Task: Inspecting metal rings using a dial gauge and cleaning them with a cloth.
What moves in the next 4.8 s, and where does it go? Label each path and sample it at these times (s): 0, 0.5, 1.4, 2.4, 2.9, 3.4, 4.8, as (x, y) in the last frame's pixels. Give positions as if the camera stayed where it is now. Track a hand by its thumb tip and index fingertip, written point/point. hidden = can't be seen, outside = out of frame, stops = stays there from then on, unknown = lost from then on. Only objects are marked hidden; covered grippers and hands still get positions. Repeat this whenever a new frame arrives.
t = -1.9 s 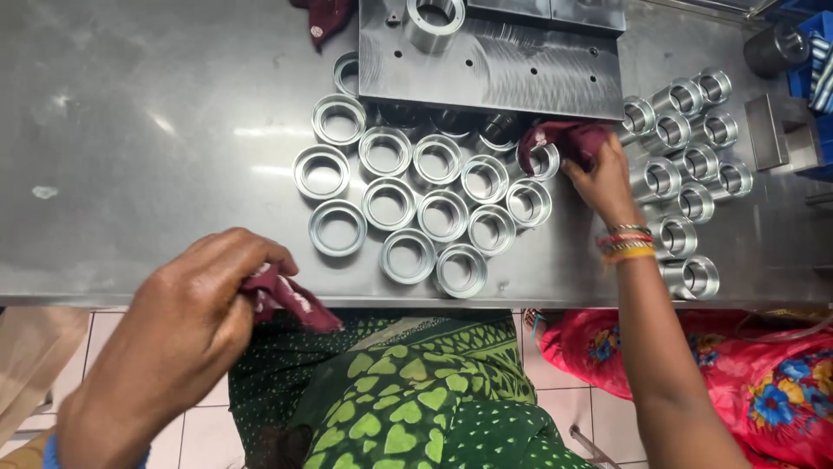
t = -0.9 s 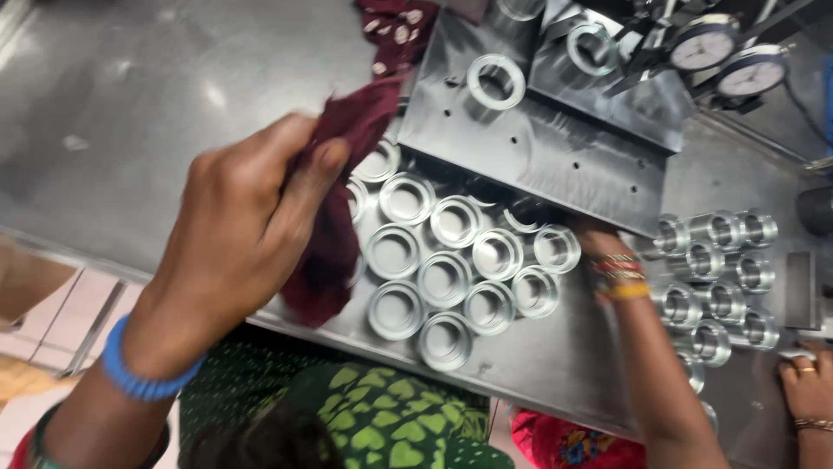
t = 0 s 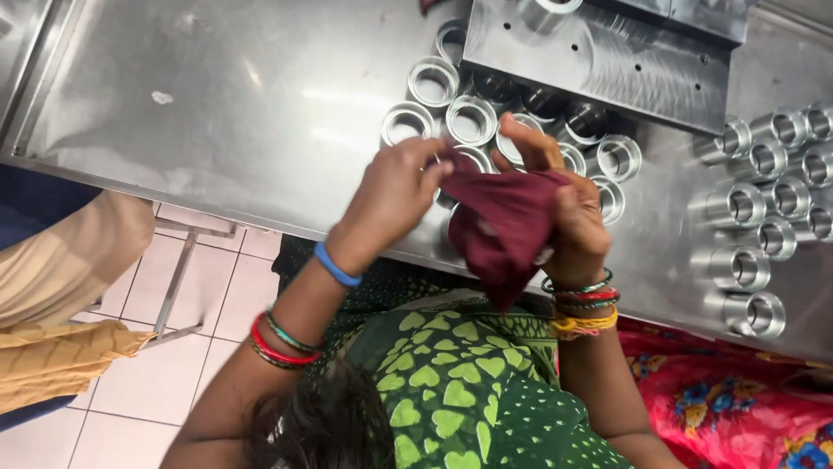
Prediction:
maroon patterned cloth: (505, 221) (504, 203) (446, 237) (589, 206) (446, 176) (473, 165) (544, 240)
steel ring: hidden (415, 172) (427, 174) (332, 142) (306, 126) stops
steel ring: (407, 126) (407, 126) (407, 126) (407, 126) (452, 170) (473, 176) (361, 86)
steel ring: (433, 82) (433, 82) (433, 82) (433, 82) (433, 82) (433, 82) (460, 131)
left hand: (443, 154)/(439, 141) (422, 204)/(418, 186) (439, 230)/(435, 205) (337, 156)/(341, 126) (446, 209)/(441, 196) (471, 233)/(468, 212) (455, 157)/(463, 146)
right hand: (564, 193)/(514, 191) (493, 194)/(506, 167) (444, 194)/(447, 150) (577, 181)/(585, 163) (465, 196)/(462, 148) (463, 207)/(461, 153) (535, 210)/(545, 184)

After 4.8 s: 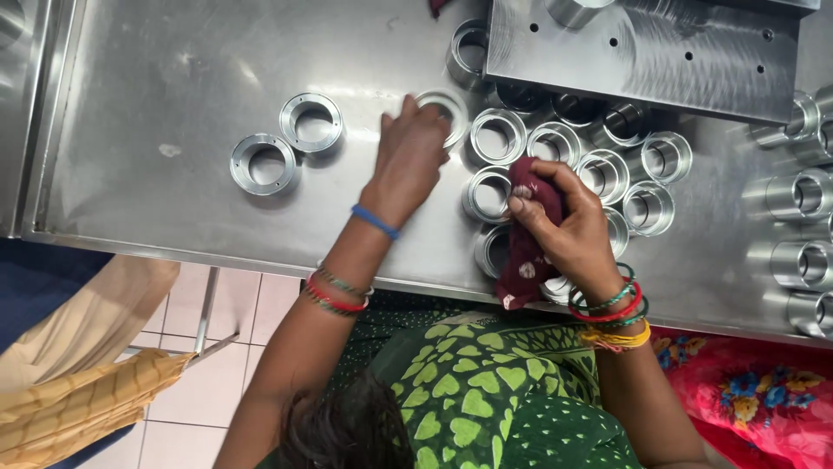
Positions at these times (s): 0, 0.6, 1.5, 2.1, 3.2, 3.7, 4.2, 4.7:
maroon patterned cloth: (530, 228) (456, 237) (469, 195) (538, 213) (447, 201) (478, 172) (487, 164) (487, 167)
steel ring: (440, 119) (444, 194) (408, 167) (325, 149) (316, 151) stops
steel ring: (470, 50) (470, 50) (470, 50) (470, 50) (436, 193) (444, 177) (424, 148) (433, 142)
left hand: (434, 148)/(441, 135) (453, 243)/(452, 214) (414, 190)/(392, 110) (345, 151)/(363, 118) (450, 230)/(451, 200) (447, 220)/(435, 186) (438, 179)/(409, 107) (438, 161)/(431, 107)
right hand: (517, 198)/(526, 169) (445, 202)/(433, 151) (437, 203)/(468, 144) (526, 196)/(540, 157) (448, 199)/(430, 141) (466, 186)/(466, 133) (452, 183)/(483, 110) (457, 181)/(484, 114)

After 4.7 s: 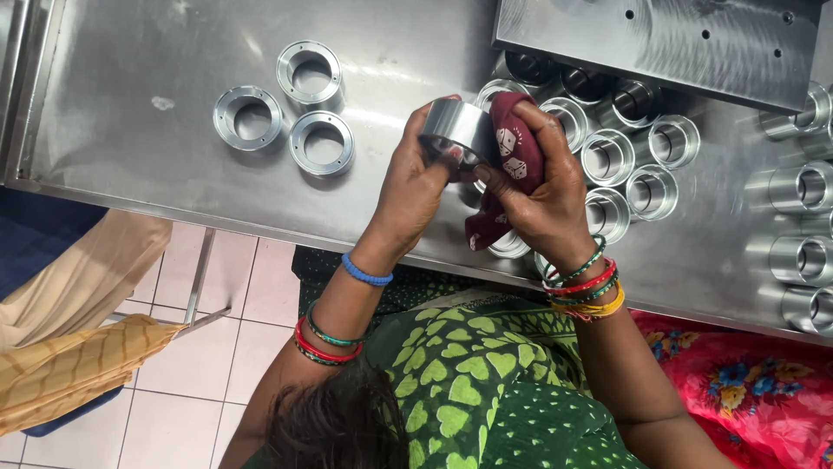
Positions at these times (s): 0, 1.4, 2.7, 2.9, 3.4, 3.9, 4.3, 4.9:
maroon patterned cloth: (510, 163) (655, 221) (525, 170) (544, 190) (608, 189) (601, 184) (525, 211) (551, 165)
steel ring: (457, 133) (399, 83) (399, 83) (399, 83) (399, 83) (399, 83) (399, 83) hidden
steel ring: (508, 240) (508, 240) (500, 186) (495, 170) (447, 176) (375, 116) stops
steel ring: hidden hidden hidden hidden hidden (556, 157) (609, 184) (580, 174)
left hand: (457, 153)/(454, 94) (493, 246)/(525, 228) (489, 228)/(480, 193) (474, 196)/(474, 125) (421, 152)/(431, 132) (498, 187)/(509, 180) (514, 233)/(520, 209) (510, 222)/(497, 198)
right hand: (476, 175)/(512, 106) (645, 204)/(674, 169) (504, 190)/(505, 142) (506, 206)/(540, 137) (576, 188)/(607, 139) (578, 178)/(608, 130) (516, 189)/(521, 139) (530, 184)/(548, 130)

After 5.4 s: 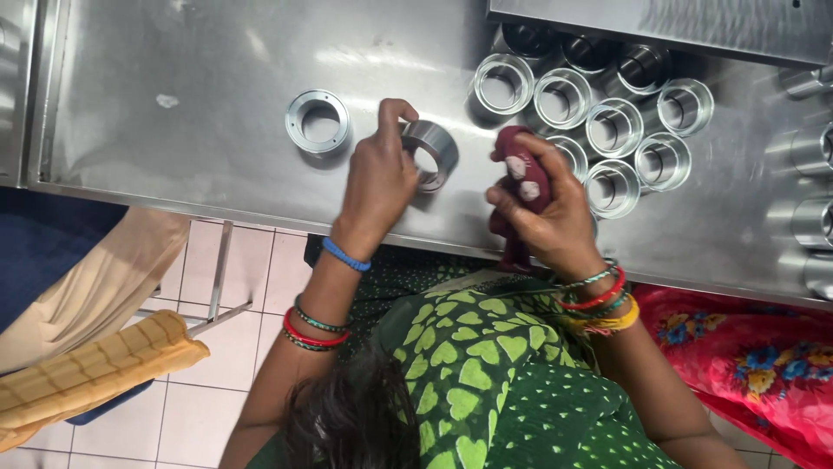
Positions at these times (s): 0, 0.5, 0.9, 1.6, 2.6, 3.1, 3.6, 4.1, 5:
maroon patterned cloth: (523, 185) (596, 176) (519, 164) (495, 213) (671, 194) (582, 198) (446, 158) (556, 216) (500, 178)
steel ring: (427, 154) (244, 83) stops
steel ring: (502, 85) (502, 85) (467, 147) (502, 186) (365, 87) (431, 124) (446, 124) (403, 95) (315, 56)
steel ring: (595, 217) (595, 217) (595, 217) (595, 217) (595, 217) (595, 217) (595, 217) (595, 217) (550, 200)
left hand: (405, 145)/(400, 103) (411, 120)/(440, 67) (475, 176)/(468, 160) (497, 239)/(492, 208) (338, 70)/(331, 52) (400, 112)/(390, 101) (424, 144)/(416, 112) (375, 78)/(363, 48) (480, 217)/(485, 189)
right hand: (487, 196)/(507, 138) (570, 175)/(600, 128) (508, 182)/(508, 141) (499, 199)/(489, 140) (640, 184)/(684, 143) (549, 197)/(573, 159) (455, 199)/(433, 164) (581, 239)/(553, 186) (520, 208)/(518, 162)

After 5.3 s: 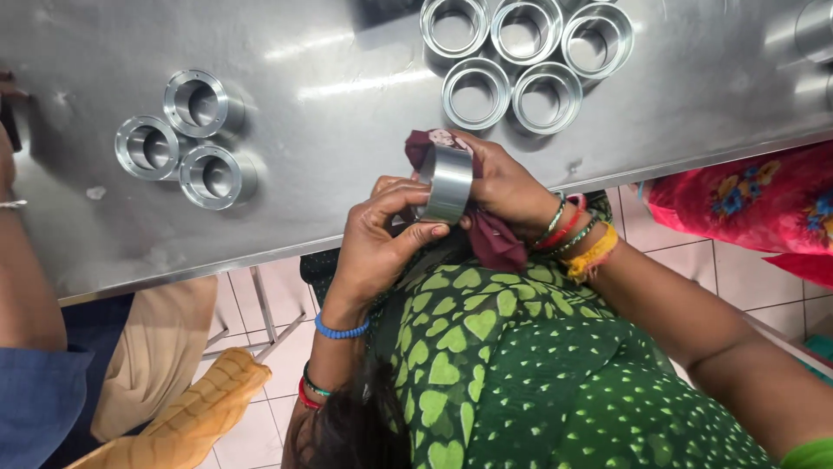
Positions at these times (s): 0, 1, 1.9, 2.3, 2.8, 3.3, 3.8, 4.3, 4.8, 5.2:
maroon patterned cloth: (479, 215) (489, 147) (490, 127) (498, 173) (500, 150) (655, 125) (480, 143) (470, 139) (508, 136) (585, 136)
steel ring: (445, 184) (382, 154) (306, 132) stops
steel ring: (475, 94) (475, 94) (507, 163) (499, 159) (452, 130) (365, 147) stops
steel ring: (547, 98) (547, 98) (547, 98) (547, 98) (547, 98) (547, 98) (477, 159) (485, 167) (481, 112) (392, 91)
left hand: (447, 234)/(439, 201) (367, 158)/(358, 121) (479, 203)/(478, 180) (489, 218)/(480, 191) (433, 152)/(419, 85) (442, 135)/(456, 102) (489, 176)/(479, 151) (488, 204)/(479, 186) (442, 143)/(430, 67) (338, 90)/(345, 53)
right hand: (440, 184)/(425, 139) (468, 173)/(476, 108) (488, 170)/(477, 116) (478, 174)/(467, 123) (469, 179)/(486, 112) (628, 117)/(654, 70) (501, 168)/(491, 122) (471, 165)/(463, 121) (474, 163)/(496, 94) (559, 132)/(578, 80)

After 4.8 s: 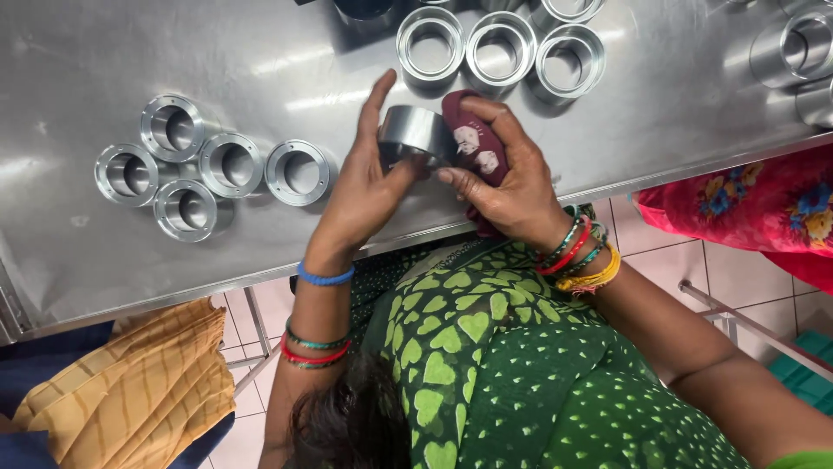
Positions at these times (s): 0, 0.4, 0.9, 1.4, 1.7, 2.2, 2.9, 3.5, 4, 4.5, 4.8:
maroon patterned cloth: (475, 146) (555, 142) (518, 120) (467, 172) (475, 198) (475, 147) (502, 130) (475, 133) (520, 133) (541, 141) (541, 148)
steel ring: (415, 135) (349, 110) (285, 102) stops
steel ring: (429, 44) (429, 44) (427, 92) (455, 159) (456, 157) (417, 128) (344, 133) stops
steel ring: (363, 7) (363, 7) (363, 7) (363, 7) (363, 7) (363, 7) (382, 36) (488, 162) (474, 134) (421, 155) hidden
left hand: (412, 156)/(395, 81) (311, 106)/(315, 70) (434, 142)/(423, 119) (452, 213)/(447, 192) (459, 213)/(453, 189) (393, 147)/(381, 76) (377, 70)/(380, 45) (474, 211)/(470, 183) (457, 182)/(450, 148) (387, 135)/(404, 104) (425, 93)/(443, 60)
right hand: (444, 174)/(461, 106) (529, 138)/(545, 87) (501, 136)/(513, 78) (448, 171)/(422, 130) (451, 168)/(434, 125) (445, 174)/(459, 103) (483, 141)/(490, 84) (470, 171)/(456, 117) (489, 158)/(505, 95) (514, 144)/(531, 91) (519, 148)/(527, 101)

